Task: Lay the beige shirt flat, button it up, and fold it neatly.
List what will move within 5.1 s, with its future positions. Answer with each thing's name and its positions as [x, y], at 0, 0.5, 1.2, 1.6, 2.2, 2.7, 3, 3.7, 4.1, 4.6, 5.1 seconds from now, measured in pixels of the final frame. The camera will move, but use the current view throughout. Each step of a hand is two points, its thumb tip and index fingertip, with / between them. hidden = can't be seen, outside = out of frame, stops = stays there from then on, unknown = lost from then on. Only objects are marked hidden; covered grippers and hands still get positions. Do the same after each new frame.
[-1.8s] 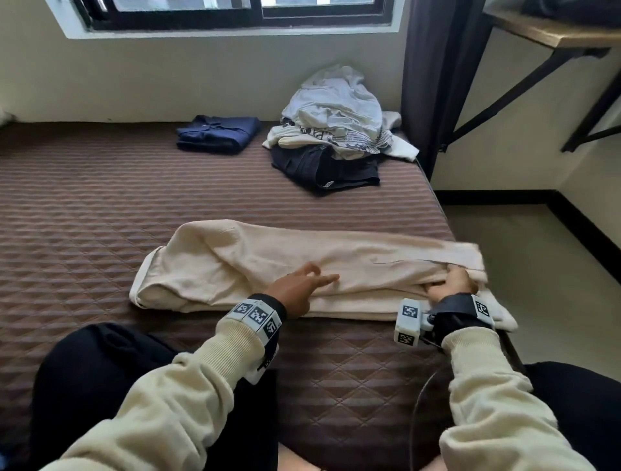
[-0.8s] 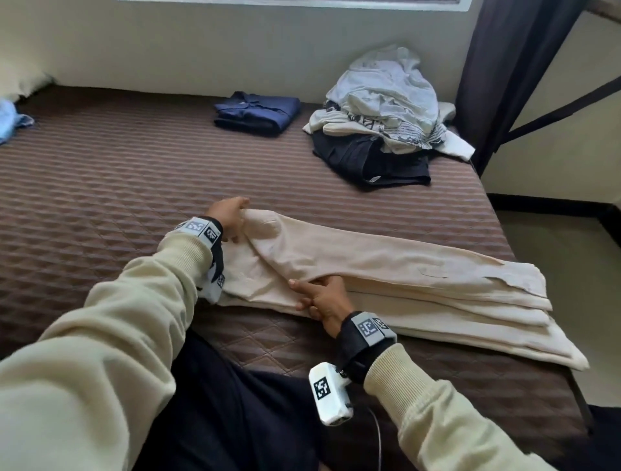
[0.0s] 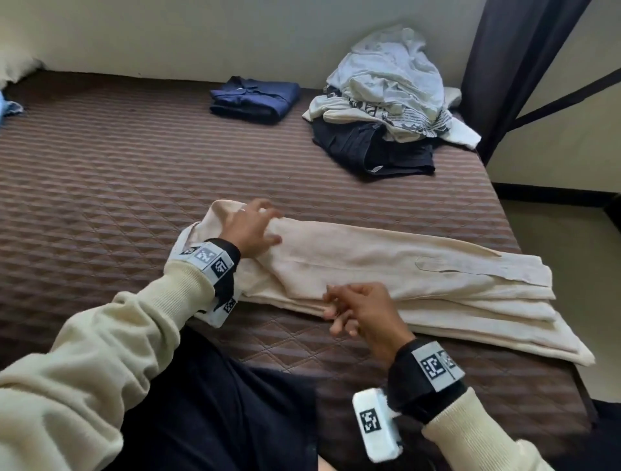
beige button-up shirt: [364, 270] [355, 275] [357, 269] [346, 273] [346, 273] [314, 261] [307, 260] [299, 257] [297, 258] [307, 260] [299, 258]
left hand: [280, 237]/[280, 210] [302, 281]/[288, 225] [383, 284]/[368, 256] [448, 322]/[452, 283] [439, 323]/[462, 299] [351, 220]/[366, 249] [383, 261]/[374, 261] [361, 247]/[360, 256] [358, 264]/[359, 263] [382, 265]/[372, 265] [355, 258]/[346, 259]
right hand: [330, 286]/[327, 300] [336, 293]/[350, 243] [522, 268]/[532, 261] [528, 275]/[548, 299] [524, 271]/[529, 273] [391, 231]/[393, 228] [466, 270]/[466, 275] [378, 274]/[382, 260] [386, 254]/[382, 249] [435, 257]/[445, 255] [416, 266]/[421, 284]

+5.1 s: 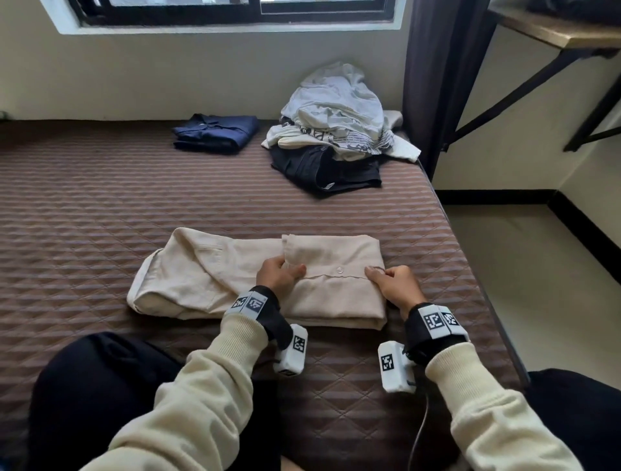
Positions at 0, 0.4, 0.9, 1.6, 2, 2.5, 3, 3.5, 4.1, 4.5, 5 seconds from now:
beige button-up shirt: [257, 272] [255, 273] [254, 275] [300, 262] [273, 276] [267, 269] [268, 276] [270, 275] [283, 195] [314, 263] [322, 267]
left hand: [308, 266]/[302, 269] [304, 266]/[299, 265] [304, 272]/[281, 252] [336, 277]/[350, 275] [230, 238]/[237, 264] [235, 255]/[233, 256] [226, 273]/[218, 275] [259, 280]/[257, 269] [275, 219]/[281, 208] [258, 284]/[267, 283] [293, 270]/[283, 284]
right hand: [363, 268]/[371, 284] [375, 286]/[381, 289] [355, 277]/[366, 278] [386, 222]/[398, 231] [276, 251]/[277, 253] [306, 262]/[316, 261] [299, 275]/[310, 266] [296, 277]/[303, 279] [295, 210]/[292, 191] [321, 319]/[316, 297] [354, 274]/[363, 274]

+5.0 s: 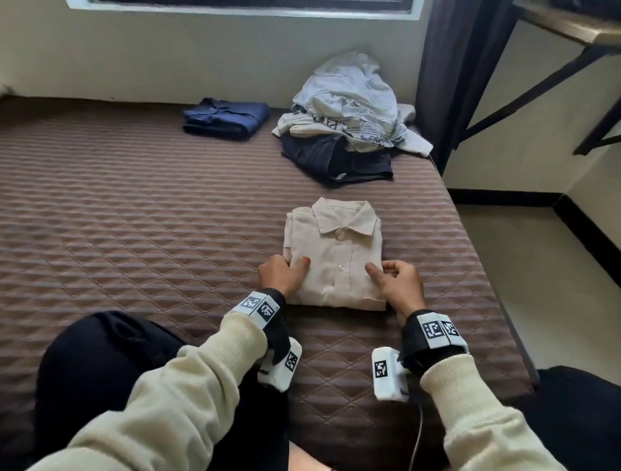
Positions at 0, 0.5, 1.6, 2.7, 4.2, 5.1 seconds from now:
beige button-up shirt: [334, 255] [331, 257] [332, 258] [331, 256] [358, 258] [319, 182]
left hand: [305, 256]/[293, 271] [285, 263]/[281, 275] [291, 226]/[290, 242] [290, 204]/[292, 228] [322, 267]/[331, 276] [295, 183]/[279, 182]
right hand: [366, 263]/[375, 264] [366, 269]/[372, 278] [359, 232]/[367, 238] [375, 207]/[374, 221] [428, 258]/[402, 258] [346, 195]/[353, 164]

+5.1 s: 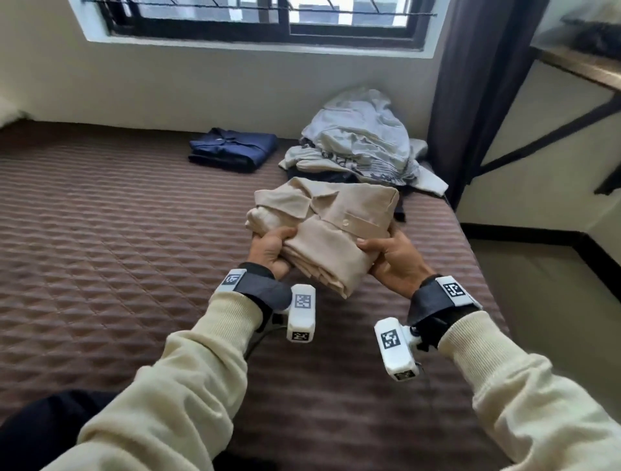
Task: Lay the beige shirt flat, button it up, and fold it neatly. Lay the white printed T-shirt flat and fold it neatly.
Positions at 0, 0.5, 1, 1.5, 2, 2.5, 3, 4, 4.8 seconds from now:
beige button-up shirt: [325, 230] [253, 152] [234, 129] [233, 137] stops
white printed T-shirt: [359, 128] [359, 128] [359, 128] [359, 128] [359, 128] [360, 118] [357, 127] [349, 198] [350, 246]
left hand: [298, 229]/[282, 225] [234, 159]/[223, 155] [218, 131]/[214, 136] [226, 164]/[230, 164] [325, 138]/[328, 128] [350, 124]/[344, 126] [368, 39]/[365, 46] [328, 18]/outside [285, 110]/[291, 56]
right hand: [354, 247]/[363, 213] [267, 157]/[277, 142] [252, 131]/[256, 124] [261, 156]/[259, 155] [371, 143]/[370, 139] [402, 180]/[405, 170] [357, 172]/[387, 132] outside [517, 87]/[519, 103]

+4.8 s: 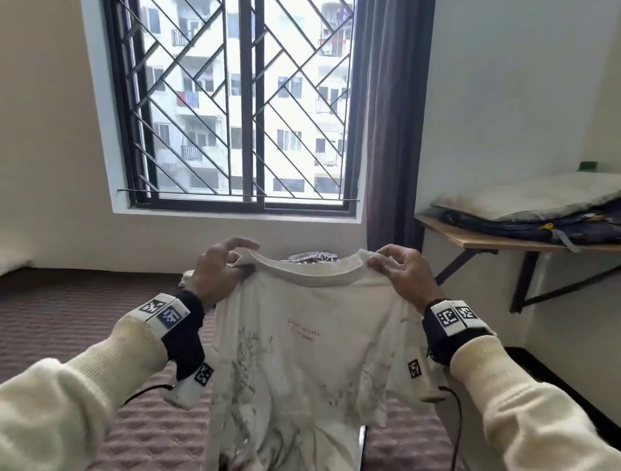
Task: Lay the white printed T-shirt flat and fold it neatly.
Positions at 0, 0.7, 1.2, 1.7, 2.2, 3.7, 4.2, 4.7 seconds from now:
white printed T-shirt: [306, 359] [311, 411] [297, 389] [300, 385] [296, 322] [304, 286] [296, 316] [311, 376]
left hand: [257, 270]/[261, 248] [244, 358]/[262, 352] [238, 314]/[263, 284] [230, 333]/[247, 294] [239, 217]/[233, 211] [210, 222]/[210, 227] [200, 249]/[199, 250] [316, 308]/[315, 287]
right hand: [366, 258]/[371, 264] [384, 341]/[353, 343] [367, 319]/[345, 284] [362, 340]/[354, 301] [382, 227]/[384, 230] [401, 249]/[397, 235] [405, 279]/[398, 270] [316, 301]/[316, 294]

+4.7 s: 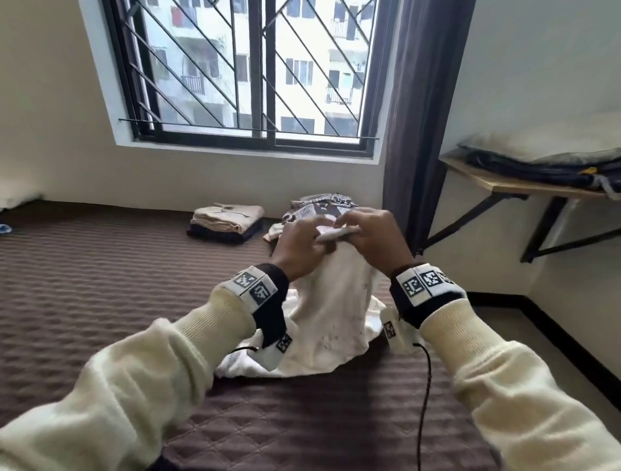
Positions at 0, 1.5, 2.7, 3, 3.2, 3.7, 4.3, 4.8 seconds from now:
white printed T-shirt: [325, 311] [260, 302] [326, 314] [330, 360] [336, 361] [326, 287] [308, 269] [318, 308]
left hand: [337, 244]/[336, 223] [250, 251]/[249, 242] [249, 255]/[246, 257] [269, 348]/[258, 347] [293, 355]/[282, 350] [265, 246]/[261, 245] [227, 304]/[212, 299] [206, 381]/[203, 366]
right hand: [338, 238]/[337, 230] [314, 325]/[314, 322] [438, 263]/[433, 280] [398, 337]/[411, 343] [385, 341]/[398, 350] [404, 259]/[400, 265] [403, 304]/[393, 292] [436, 377]/[422, 374]

